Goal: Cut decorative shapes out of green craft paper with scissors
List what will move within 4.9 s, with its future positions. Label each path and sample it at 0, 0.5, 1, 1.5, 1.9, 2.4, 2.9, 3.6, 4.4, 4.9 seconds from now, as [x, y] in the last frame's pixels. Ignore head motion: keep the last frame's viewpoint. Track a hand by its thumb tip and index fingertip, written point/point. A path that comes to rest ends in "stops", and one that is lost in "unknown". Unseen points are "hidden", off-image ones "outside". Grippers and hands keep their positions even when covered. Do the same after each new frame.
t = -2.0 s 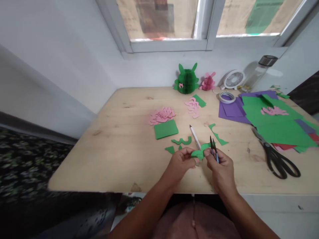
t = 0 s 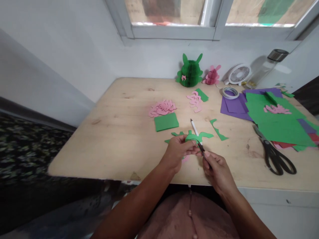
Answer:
right hand: [204, 152]/[201, 161] [204, 151]/[199, 157] [205, 150]/[201, 159] [205, 150]/[200, 155] [205, 149]/[200, 156] [204, 150]/[200, 154] [205, 151]/[202, 158] [205, 150]/[206, 163] [206, 150]/[201, 158] [206, 150]/[205, 162]

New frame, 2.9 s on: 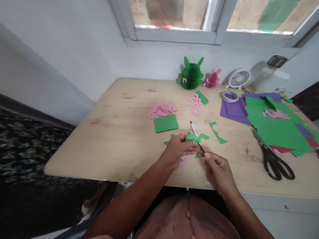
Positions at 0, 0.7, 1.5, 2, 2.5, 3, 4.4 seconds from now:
right hand: [204, 154]/[200, 161] [204, 153]/[205, 166] [205, 153]/[200, 161] [205, 153]/[204, 165] [204, 153]/[206, 167] [205, 153]/[203, 164] [204, 154]/[200, 163]

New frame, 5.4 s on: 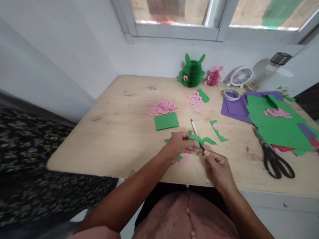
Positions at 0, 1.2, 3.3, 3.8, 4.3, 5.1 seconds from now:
small blue-handled snips: [202, 147] hidden [203, 147] [202, 147] [203, 147] [210, 147]
wavy green paper cutout: [200, 140] [200, 140] [200, 140] [200, 140] [199, 139] [194, 146]
left hand: [200, 144]/[196, 143] [198, 144]/[197, 144] [199, 144]/[198, 143] [199, 144]/[197, 143] [199, 144]/[198, 143] [178, 132]/[180, 128]

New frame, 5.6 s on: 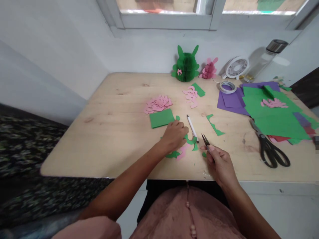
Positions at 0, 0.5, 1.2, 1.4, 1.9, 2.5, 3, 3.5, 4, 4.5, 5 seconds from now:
small blue-handled snips: [206, 142] [210, 141] [208, 138] [206, 138] [208, 137] [207, 137] [207, 137] [207, 136] [211, 136] [213, 136] [210, 139]
wavy green paper cutout: [192, 141] [192, 139] [198, 142] [196, 143] [195, 144] [193, 148] [195, 147] [194, 147] [195, 144] [196, 145] [196, 147]
left hand: [183, 139]/[186, 136] [184, 141]/[188, 138] [198, 145]/[197, 145] [198, 146]/[196, 149] [195, 152]/[196, 142] [192, 144]/[190, 143] [192, 142]/[192, 142] [196, 146]/[192, 147] [193, 153]/[192, 154] [188, 148]/[191, 159] [192, 160]/[190, 160]
right hand: [209, 145]/[202, 149] [211, 143]/[204, 146] [199, 142]/[202, 146] [199, 142]/[200, 146] [198, 140]/[202, 146] [199, 141]/[202, 147] [200, 140]/[202, 146] [202, 139]/[203, 148] [201, 139]/[204, 142] [204, 138]/[206, 143] [202, 142]/[206, 148]

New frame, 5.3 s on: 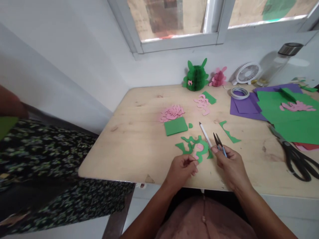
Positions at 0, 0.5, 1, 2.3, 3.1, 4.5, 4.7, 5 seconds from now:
small blue-handled snips: [220, 145] [229, 150] [234, 154] [233, 153] [234, 153] [252, 164] [248, 166] [252, 165]
wavy green paper cutout: [203, 149] [190, 140] [190, 140] [190, 140] [190, 140] hidden hidden hidden
green paper rectangle: [176, 126] [176, 126] [177, 126] [178, 126] [178, 127] [188, 143] stops
left hand: [199, 163]/[197, 168] [178, 139]/[179, 140] [174, 134]/[174, 129] [173, 133]/[173, 134] [168, 132]/[169, 130] [202, 108]/[206, 107] [205, 100]/[212, 99] [206, 101]/[211, 102]
right hand: [212, 149]/[212, 151] [222, 151]/[221, 154] [228, 154]/[226, 154] [228, 154]/[224, 155] [229, 154]/[225, 156] [246, 162]/[241, 164] [241, 164]/[235, 165] unknown

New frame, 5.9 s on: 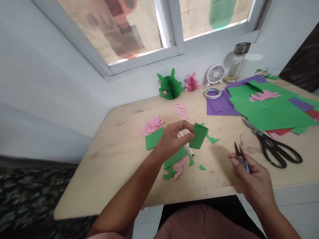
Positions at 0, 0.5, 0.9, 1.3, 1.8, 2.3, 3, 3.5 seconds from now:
small blue-handled snips: [242, 158] [217, 164] [217, 154] [206, 154] [203, 165] [199, 170] [196, 170] [197, 168]
folded green paper strip: [198, 136] [193, 184] [188, 164] [178, 161] [167, 154] [166, 156] [170, 155] [173, 154]
left hand: [197, 138]/[195, 137] [196, 176]/[196, 174] [186, 183]/[186, 172] [188, 165]/[188, 164] [177, 155]/[178, 158] [177, 157]/[176, 160] [181, 156]/[180, 159] [183, 154]/[185, 156]
right hand: [230, 162]/[228, 160] [207, 169]/[209, 172] [206, 157]/[211, 163] [195, 158]/[204, 166] [204, 163]/[197, 166] [200, 168]/[194, 173] [196, 166]/[192, 177] [198, 164]/[196, 177]

